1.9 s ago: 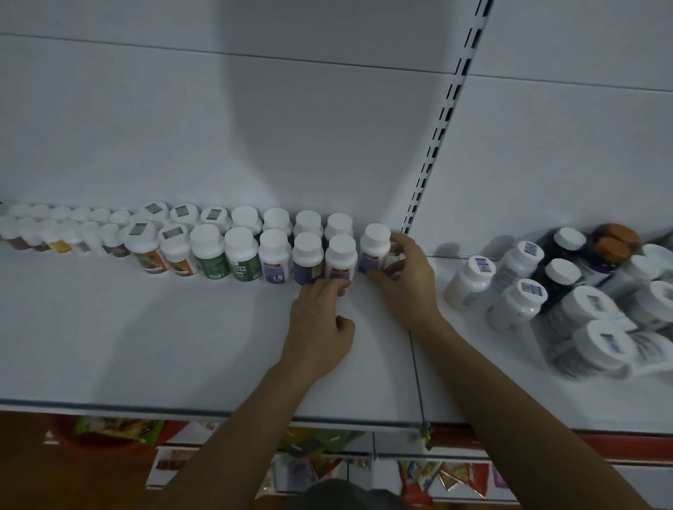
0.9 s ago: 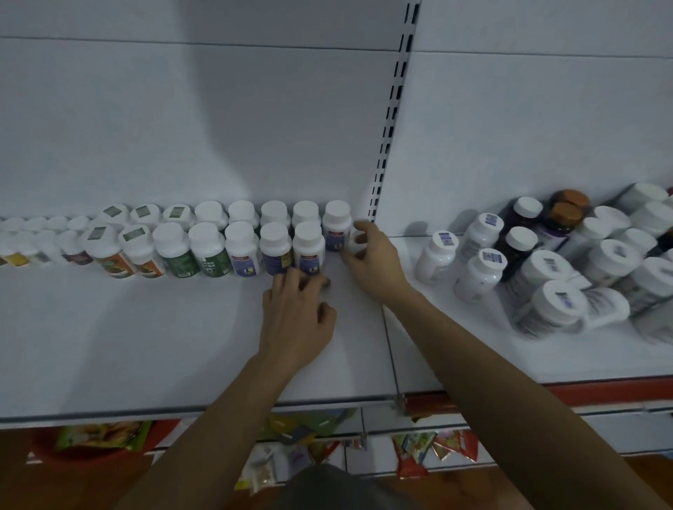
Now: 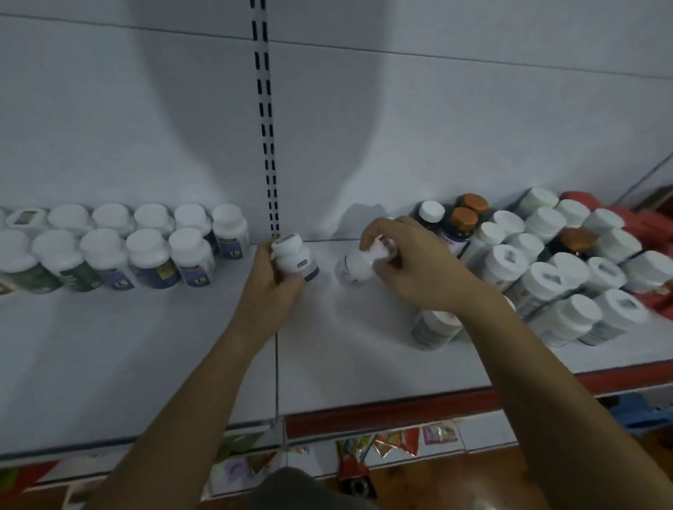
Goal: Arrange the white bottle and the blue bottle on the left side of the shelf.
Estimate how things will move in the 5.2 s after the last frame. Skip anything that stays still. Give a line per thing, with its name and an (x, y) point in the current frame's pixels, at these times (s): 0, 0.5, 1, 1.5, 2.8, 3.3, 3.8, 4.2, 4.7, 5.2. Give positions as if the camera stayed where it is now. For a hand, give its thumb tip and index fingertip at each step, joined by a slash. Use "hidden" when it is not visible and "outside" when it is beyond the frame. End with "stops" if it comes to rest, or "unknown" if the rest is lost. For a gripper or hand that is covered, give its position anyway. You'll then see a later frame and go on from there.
small white bottle with cap sticker: (296, 259) (232, 293) (210, 300) (208, 298) (228, 258) (228, 258) (228, 258) (228, 260) (227, 263) (229, 254)
small white bottle with cap sticker: (363, 262) (311, 269) (283, 273) (264, 232) (263, 223) stops
small white bottle with cap sticker: (384, 239) (384, 239) (384, 239) (384, 239) (384, 239) (384, 239) (371, 246) (280, 256) (268, 259) (266, 253)
left hand: (300, 276)/(296, 245) (225, 282)/(241, 273) (206, 298)/(220, 276) (211, 302)/(210, 269) (240, 318)/(245, 290) (344, 306)/(342, 283) (382, 256)/(374, 213) (255, 248)/(258, 228) (234, 294)/(244, 293) (230, 291)/(239, 284)
right hand: (380, 262)/(364, 249) (317, 259)/(301, 246) (284, 297)/(275, 242) (260, 250)/(271, 203) (241, 269)/(259, 234) (386, 256)/(390, 247) (418, 233)/(417, 213) (278, 277)/(277, 231) (258, 287)/(281, 243) (255, 276)/(282, 246)

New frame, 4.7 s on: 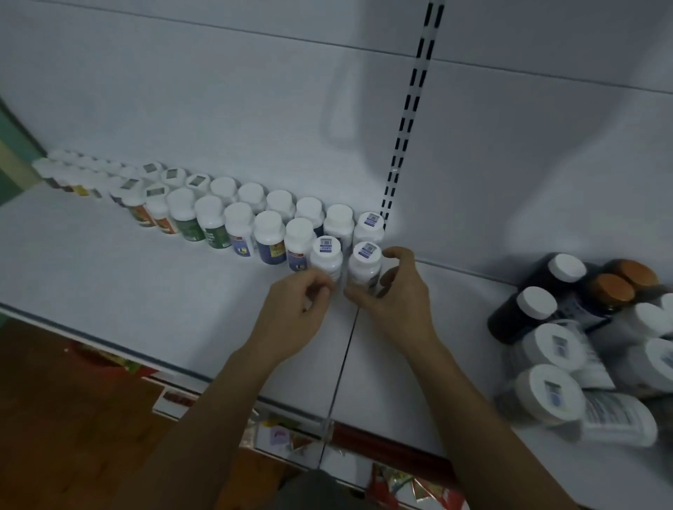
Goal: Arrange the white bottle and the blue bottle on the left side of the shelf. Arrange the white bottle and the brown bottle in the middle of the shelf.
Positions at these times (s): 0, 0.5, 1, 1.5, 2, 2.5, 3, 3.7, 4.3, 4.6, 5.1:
white bottle with navy and yellow label: (634, 326) (634, 326) (634, 326) (634, 326) (634, 326) (634, 326) (640, 315) outside outside (664, 243) (410, 256)
white bottle with blue and red label: outside outside outside outside outside outside outside outside outside (545, 252) (287, 255)
wide white jar with lid sticker: (589, 358) (589, 358) (588, 360) (587, 362) (587, 365) (601, 344) (601, 355) stops
left hand: (324, 289)/(332, 291) (321, 285)/(331, 281) (339, 313)/(347, 310) (478, 312)/(485, 316) (607, 362)/(609, 353) (575, 350)/(576, 343) (606, 276)/(612, 254) outside outside (529, 236)/(588, 206) (275, 229)/(295, 215)
right hand: (347, 290)/(380, 254) (347, 278)/(380, 257) (352, 297)/(387, 261) (534, 317)/(541, 299) (610, 378)/(599, 346) (590, 349)/(607, 315) (667, 308)/outside outside outside outside (424, 254)/(421, 223)

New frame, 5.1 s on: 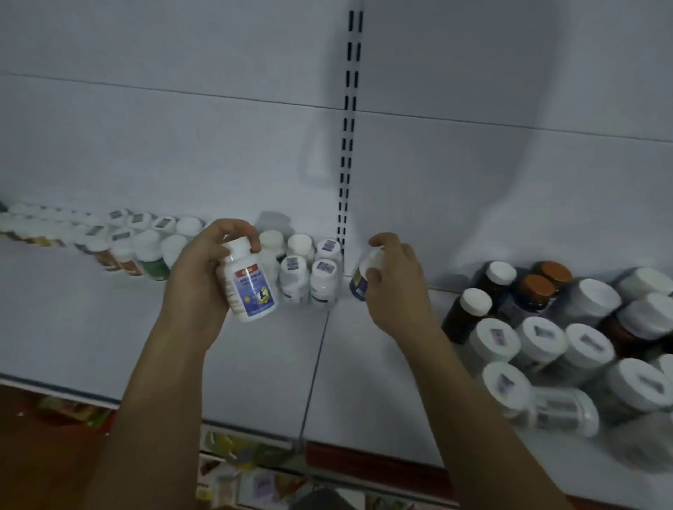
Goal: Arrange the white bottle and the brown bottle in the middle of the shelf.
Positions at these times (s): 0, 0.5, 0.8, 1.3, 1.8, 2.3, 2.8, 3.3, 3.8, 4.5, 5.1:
white bottle with navy and yellow label: (366, 274) (358, 259) stops
white bottle with blue and red label: (247, 281) (259, 269) (357, 272) (359, 285) (355, 286) stops
white bottle with blue picture label: (668, 440) (668, 440) (668, 440) (668, 440) (668, 440) (668, 440) (668, 440) (668, 440) (668, 440) (668, 440) outside
wide white jar with barcode label: (563, 411) (563, 411) (563, 411) (563, 411) (563, 411) (563, 411) (563, 411) (563, 411) (565, 415) (582, 396) (560, 391)
left hand: (233, 258)/(252, 244) (244, 250)/(260, 232) (329, 256)/(343, 239) (323, 281)/(330, 267) (321, 284)/(328, 270) (430, 268)/(436, 246) (580, 308)/(595, 276) (667, 375)/(672, 347) (606, 396)/(616, 389) (610, 425)/(627, 376) (645, 361)/(648, 344)
right hand: (376, 271)/(370, 244) (354, 274)/(370, 252) (345, 291)/(364, 248) (337, 297)/(370, 265) (335, 303)/(367, 264) (503, 299)/(508, 270) outside outside (669, 366)/(658, 340) outside/(662, 322) outside

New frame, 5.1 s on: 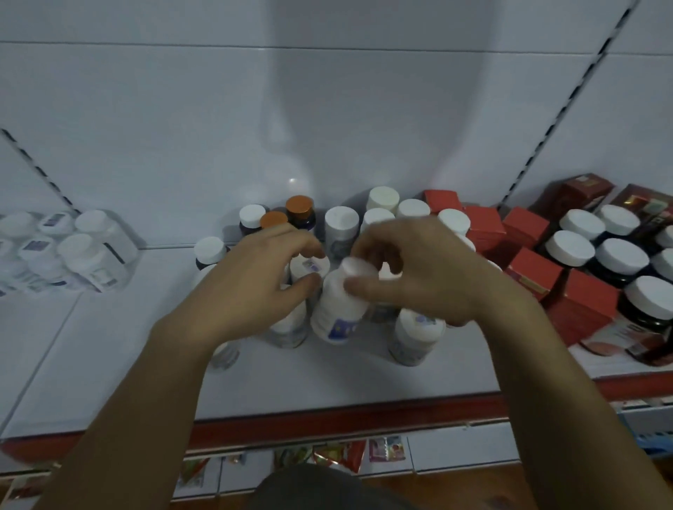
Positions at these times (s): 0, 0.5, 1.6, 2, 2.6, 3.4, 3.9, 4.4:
white bottle with blue picture label: (343, 301) (175, 218) (130, 226) stops
dark bottle with white cap: (210, 253) (210, 253) (210, 253) (210, 253) (219, 258) (119, 256) (109, 258) (110, 261)
dark bottle with white cap: (252, 220) (252, 220) (252, 220) (252, 220) (252, 220) (167, 225) (155, 227) (155, 227)
left hand: (317, 274)/(323, 257) (153, 252)/(176, 216) (49, 242)/(82, 222) (139, 231)/(157, 207) (223, 264)/(222, 242) (125, 253)/(118, 214) (117, 251)/(114, 218) (255, 237)/(268, 203)
right hand: (346, 280)/(354, 264) (160, 166)/(170, 174) (133, 227)/(128, 197) (224, 225)/(217, 209) (263, 253)/(261, 249) (168, 223)/(173, 199) (187, 218)/(187, 202) (360, 229)/(347, 217)

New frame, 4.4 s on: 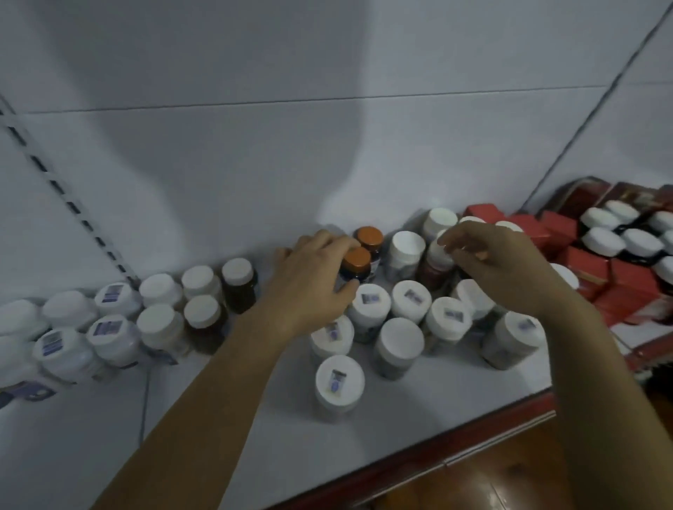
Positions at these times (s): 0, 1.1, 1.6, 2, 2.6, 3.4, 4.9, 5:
brown bottle with orange cap: (355, 267) (277, 272) (275, 258) stops
brown bottle with orange cap: (369, 245) (360, 260) (277, 303) (243, 311) (245, 299) (259, 313) hidden hidden
brown bottle with orange cap: (481, 266) (481, 266) (481, 266) (481, 266) (478, 255) (323, 270) (276, 303) (284, 312)
wide white jar with lid sticker: (368, 310) (368, 310) (368, 310) (368, 310) (368, 310) (368, 310) (368, 310) (329, 302)
left hand: (357, 276)/(361, 241) (269, 265)/(282, 241) (254, 275)/(255, 256) (193, 284)/(203, 269) (389, 248)/(391, 239) (245, 297)/(251, 282) (271, 307)/(275, 288) (286, 314)/(303, 296)
right hand: (455, 254)/(440, 244) (365, 257)/(347, 239) (282, 300)/(268, 276) (255, 301)/(239, 271) (475, 245)/(478, 235) (304, 265)/(311, 245) (339, 278)/(313, 263) (343, 309)/(318, 286)

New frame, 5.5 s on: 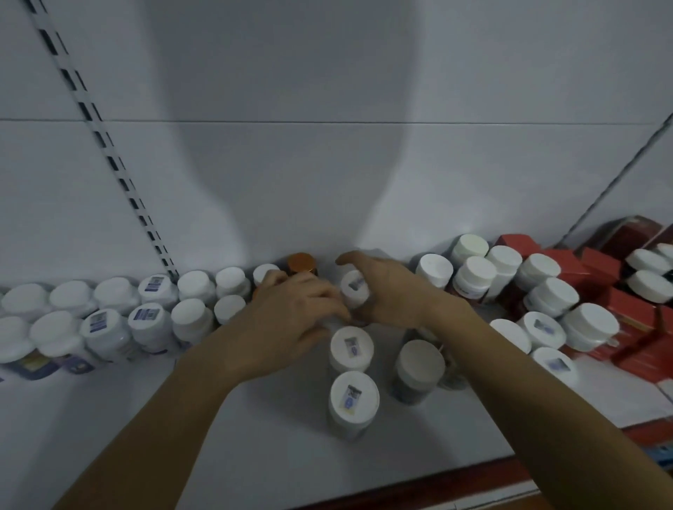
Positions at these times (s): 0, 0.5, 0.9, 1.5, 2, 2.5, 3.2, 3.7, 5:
brown bottle with orange cap: (301, 265) (301, 265) (301, 265) (299, 291) (293, 369) (286, 347) stops
brown bottle with orange cap: hidden (277, 315) (232, 366) (177, 410) (167, 397) stops
brown bottle with orange cap: (307, 312) (310, 305) (283, 348) (243, 373) stops
wide white jar with lid sticker: (353, 404) (353, 404) (353, 404) (353, 404) (353, 404) (352, 387) (255, 240) (319, 263) (304, 276)
wide white jar with lid sticker: (351, 351) (351, 351) (351, 351) (351, 351) (351, 351) (351, 351) (351, 351) (356, 328) (313, 313)
wide white jar with lid sticker: (355, 288) hidden hidden hidden (356, 328) (352, 296) (287, 310) (297, 310) (274, 311)
left hand: (328, 330)/(347, 320) (278, 322)/(283, 293) (231, 371)/(239, 341) (211, 349)/(215, 328) (328, 373)/(324, 362) (361, 404)/(369, 360) (248, 215)/(243, 203) (324, 268)/(331, 234) (276, 301)/(278, 300)
right hand: (351, 317)/(339, 262) (305, 317)/(303, 290) (273, 347)/(272, 325) (298, 283)/(297, 269) (291, 288)/(293, 285) (348, 318)/(333, 282) (310, 322)/(289, 289) (359, 353)/(339, 314) (308, 331)/(307, 252)

